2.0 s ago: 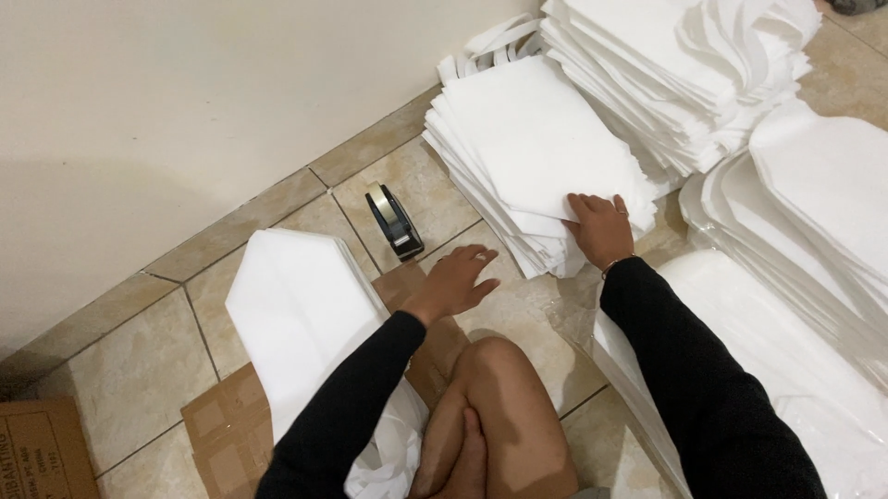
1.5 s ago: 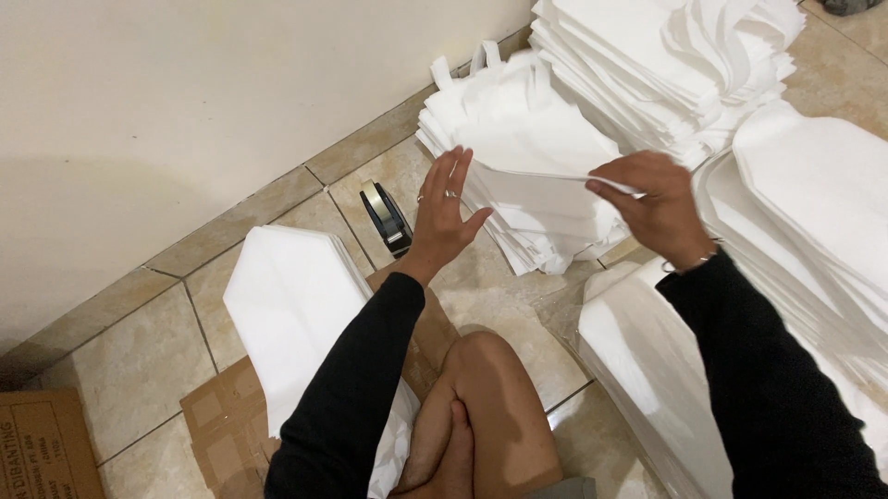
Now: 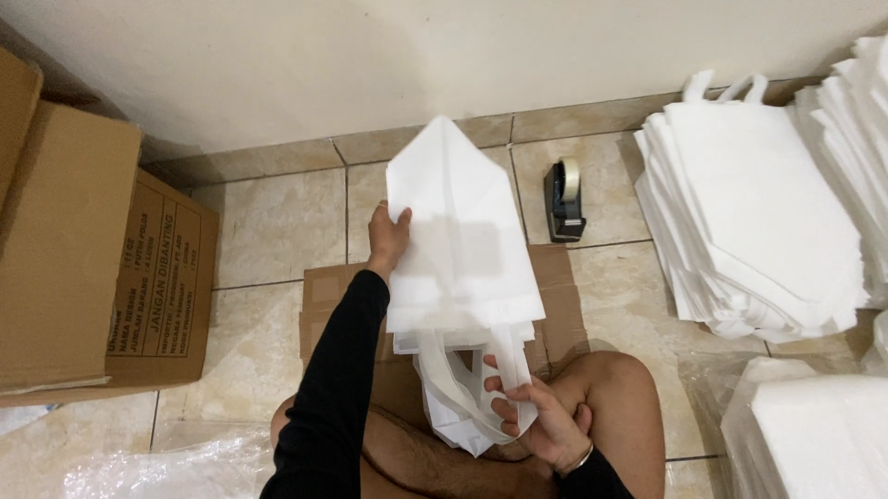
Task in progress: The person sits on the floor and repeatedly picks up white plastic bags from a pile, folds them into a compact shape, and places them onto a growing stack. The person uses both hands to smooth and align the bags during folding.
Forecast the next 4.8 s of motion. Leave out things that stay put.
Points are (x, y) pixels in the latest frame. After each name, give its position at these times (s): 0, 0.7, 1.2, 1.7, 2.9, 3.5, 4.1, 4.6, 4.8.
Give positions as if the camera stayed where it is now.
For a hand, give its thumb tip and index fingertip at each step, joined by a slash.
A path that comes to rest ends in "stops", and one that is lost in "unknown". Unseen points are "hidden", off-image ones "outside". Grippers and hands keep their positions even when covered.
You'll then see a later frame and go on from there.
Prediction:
white tote bag with handles: (458, 236) (461, 258) (461, 260) (459, 261) (462, 265) (461, 258) (458, 252) stops
left hand: (406, 208)/(403, 206) (414, 236)/(389, 224) (455, 232)/(445, 207) (446, 233)/(431, 209) (451, 234)/(450, 208) (459, 323)/(462, 291) (434, 402)/(467, 373) (448, 386)/(454, 360) (439, 391)/(454, 358)
right hand: (507, 394)/(487, 360) (540, 412)/(523, 414) (452, 235)/(459, 215) (461, 235)/(478, 209) (453, 240)/(453, 215) (479, 309)/(476, 277) (508, 418)/(499, 372) (499, 423)/(494, 375) (494, 413)/(497, 383)

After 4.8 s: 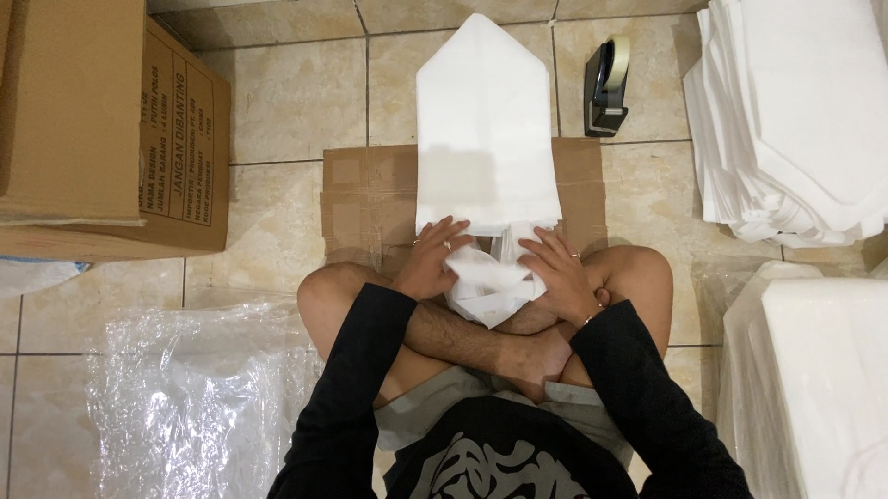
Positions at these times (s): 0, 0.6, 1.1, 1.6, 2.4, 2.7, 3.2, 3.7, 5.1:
left hand: (457, 269)/(475, 238) (460, 298)/(480, 272) (488, 240)/(505, 186) (483, 235)/(509, 201) (460, 224)/(444, 200) (426, 162)/(395, 161) (402, 66)/(388, 82) (429, 112)/(414, 113) (435, 73)/(398, 68)
right hand: (510, 287)/(516, 261) (502, 321)/(497, 274) (451, 307)/(467, 254) (478, 318)/(472, 279) (506, 246)/(508, 206) (561, 155)/(582, 152) (566, 57)/(564, 71) (549, 104)/(550, 95) (545, 57)/(565, 53)

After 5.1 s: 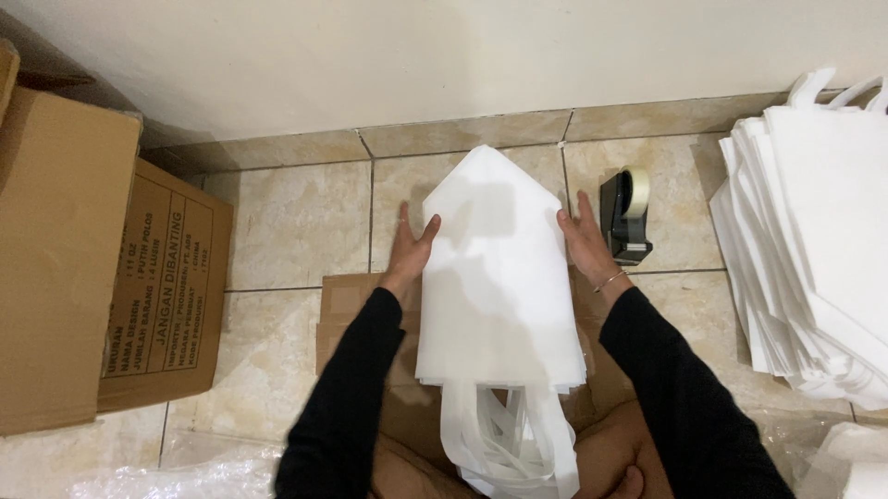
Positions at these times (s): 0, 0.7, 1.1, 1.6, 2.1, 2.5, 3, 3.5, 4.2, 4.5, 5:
left hand: (440, 217)/(403, 204) (519, 251)/(496, 209) (503, 234)/(483, 206) (506, 232)/(466, 181) (507, 238)/(483, 215) (504, 238)/(482, 217) (497, 234)/(481, 211) (498, 234)/(479, 208) (500, 234)/(473, 198) (500, 233)/(475, 213) (498, 230)/(476, 219)
right hand: (558, 206)/(580, 192) (504, 207)/(518, 180) (505, 210)/(517, 184) (514, 213)/(509, 195) (516, 218)/(518, 216) (498, 208)/(517, 187) (511, 208)/(520, 191) (510, 211)/(512, 206) (513, 222)/(504, 206) (513, 219)/(509, 218) (505, 211)/(518, 197)

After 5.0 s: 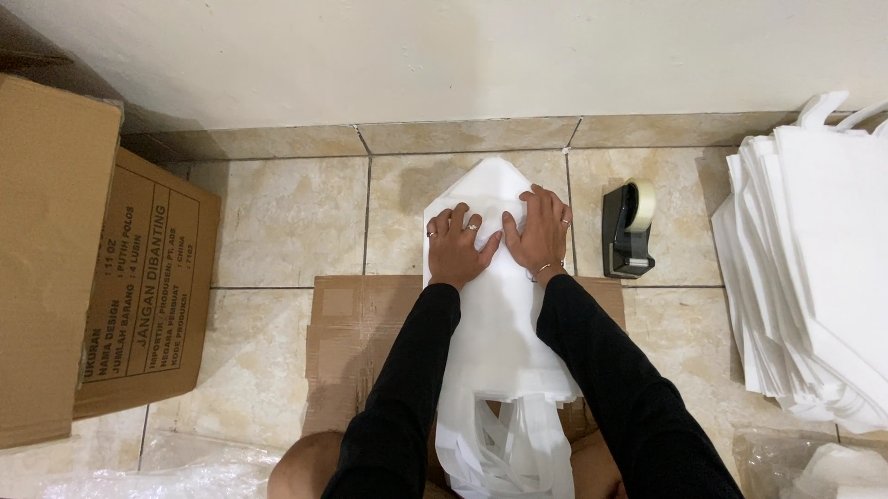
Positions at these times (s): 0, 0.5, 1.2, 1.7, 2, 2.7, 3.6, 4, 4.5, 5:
left hand: (499, 235)/(477, 222) (499, 233)/(475, 210) (503, 237)/(483, 217) (502, 239)/(482, 220) (503, 237)/(481, 220) (503, 237)/(481, 216) (500, 237)/(478, 225) (501, 237)/(477, 223) (502, 237)/(478, 202) (501, 238)/(479, 218)
right hand: (507, 215)/(521, 201) (513, 218)/(515, 214) (504, 215)/(524, 195) (502, 211)/(523, 197) (500, 209)/(524, 194) (518, 215)/(518, 212) (502, 213)/(522, 202) (506, 215)/(525, 192) (505, 220)/(509, 219) (508, 217)/(524, 205)

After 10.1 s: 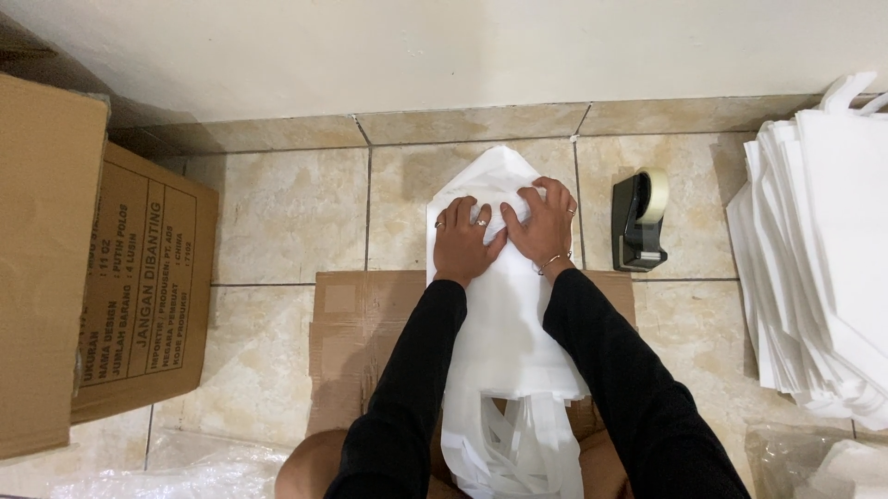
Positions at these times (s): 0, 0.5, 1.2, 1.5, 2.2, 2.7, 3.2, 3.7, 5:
right hand: (505, 207)/(520, 196) (510, 213)/(506, 205) (507, 201)/(525, 190) (502, 202)/(522, 193) (500, 205)/(522, 188) (502, 208)/(514, 198) (502, 209)/(505, 209) (496, 202)/(523, 192) (504, 201)/(523, 197)

